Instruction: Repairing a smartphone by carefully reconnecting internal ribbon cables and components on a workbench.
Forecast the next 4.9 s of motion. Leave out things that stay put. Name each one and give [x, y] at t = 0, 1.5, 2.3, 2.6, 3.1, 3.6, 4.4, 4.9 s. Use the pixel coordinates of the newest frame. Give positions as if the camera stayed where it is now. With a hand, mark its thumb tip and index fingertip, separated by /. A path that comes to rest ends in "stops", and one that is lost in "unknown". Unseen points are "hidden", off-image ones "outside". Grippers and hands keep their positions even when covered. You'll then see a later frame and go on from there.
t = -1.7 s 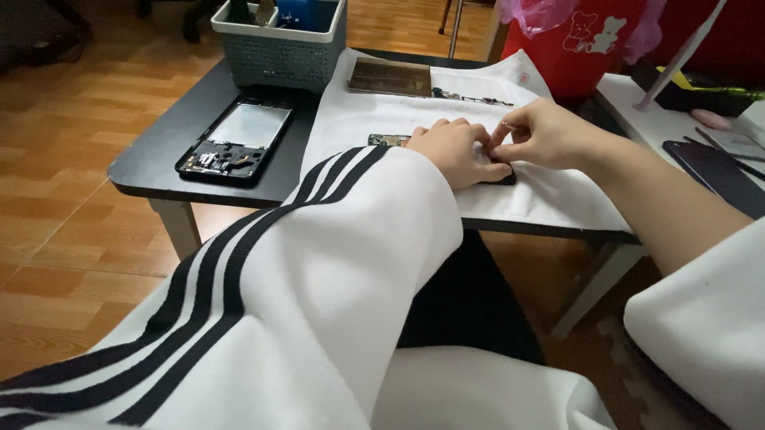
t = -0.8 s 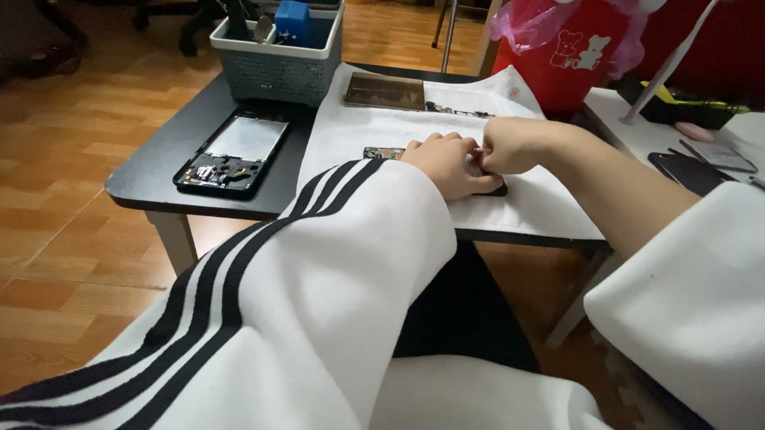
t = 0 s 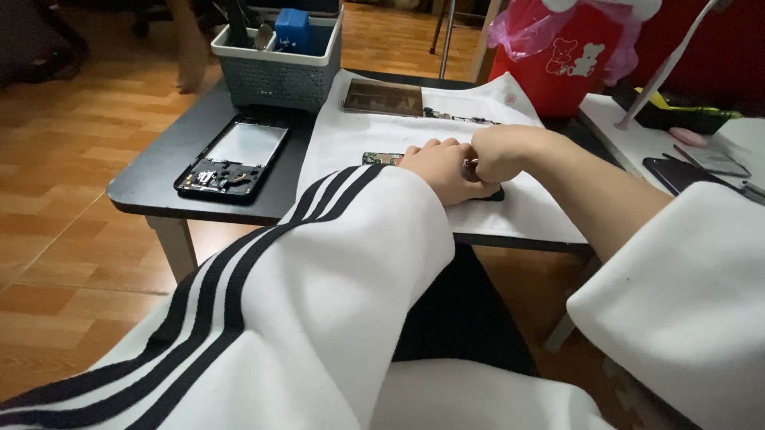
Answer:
small metal precision screwdriver: [472, 162] [483, 160] [525, 165] [522, 160] [517, 151] [511, 155] [519, 154] [523, 148]
right hand: [489, 171]/[491, 173] [486, 169]/[490, 172] [512, 178]/[513, 177] [528, 136]/[519, 162] [500, 140]/[505, 161] [494, 148]/[497, 165] [506, 149]/[502, 166] [510, 136]/[505, 154]

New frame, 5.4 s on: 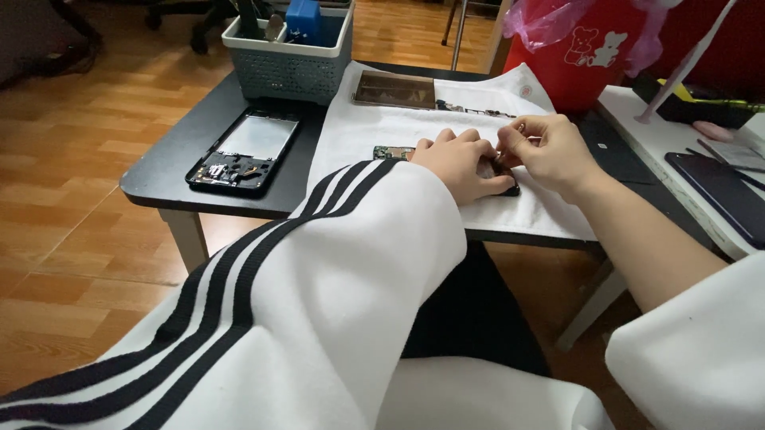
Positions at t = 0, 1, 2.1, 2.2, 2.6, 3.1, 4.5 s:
left hand: [512, 182]/[496, 158] [513, 180]/[494, 156] [512, 182]/[495, 157] [513, 182]/[495, 157] [513, 182]/[494, 158] [512, 182]/[494, 157] [498, 170]/[494, 169]
right hand: [494, 127]/[495, 143] [488, 132]/[488, 148] [519, 120]/[510, 144] [518, 121]/[510, 144] [519, 117]/[509, 143] [520, 119]/[510, 144] [515, 125]/[508, 148]

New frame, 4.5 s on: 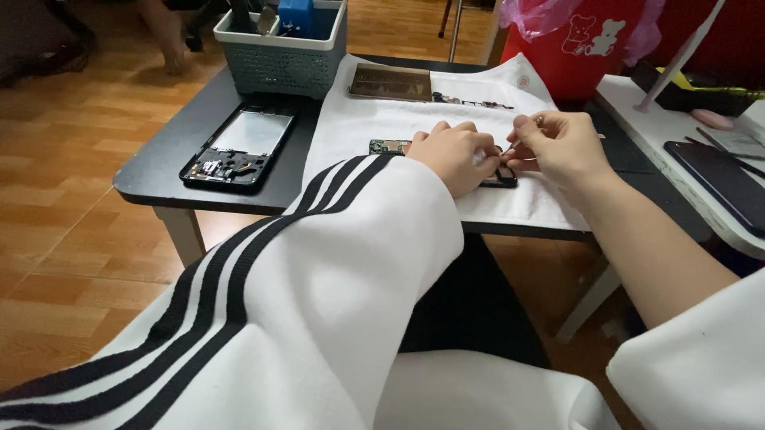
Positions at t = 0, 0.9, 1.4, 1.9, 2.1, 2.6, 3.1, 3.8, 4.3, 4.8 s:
right hand: [512, 115]/[506, 138] [497, 116]/[501, 137] [507, 112]/[503, 136] [510, 113]/[504, 135] [508, 114]/[504, 136] [512, 113]/[503, 136] [511, 114]/[506, 136] [504, 114]/[503, 133] stops

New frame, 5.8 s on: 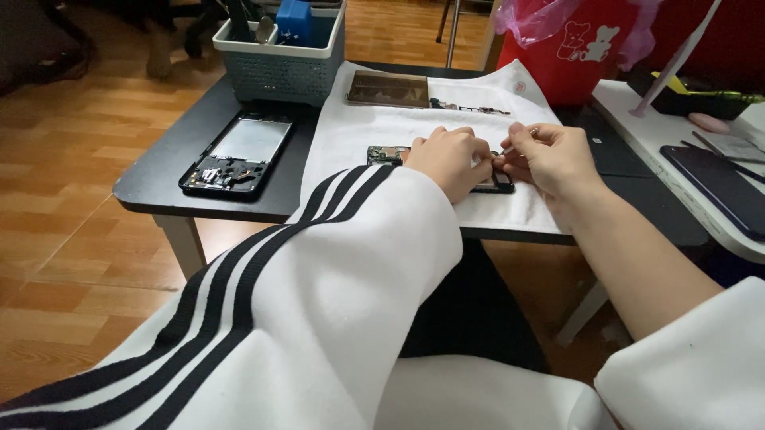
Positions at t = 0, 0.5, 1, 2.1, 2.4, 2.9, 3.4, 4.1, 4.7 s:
left hand: [490, 161]/[489, 164] [490, 162]/[486, 165] [488, 162]/[485, 164] [493, 163]/[485, 166] [493, 160]/[484, 165] [492, 155]/[482, 163] [494, 153]/[487, 159] [491, 147]/[491, 150] [491, 142]/[495, 149]
right hand: [511, 125]/[504, 144] [511, 124]/[505, 139] [516, 121]/[506, 141] [509, 121]/[504, 138] [512, 119]/[504, 140] [525, 121]/[510, 142] [523, 124]/[508, 148] [522, 115]/[513, 135] [524, 113]/[513, 130]

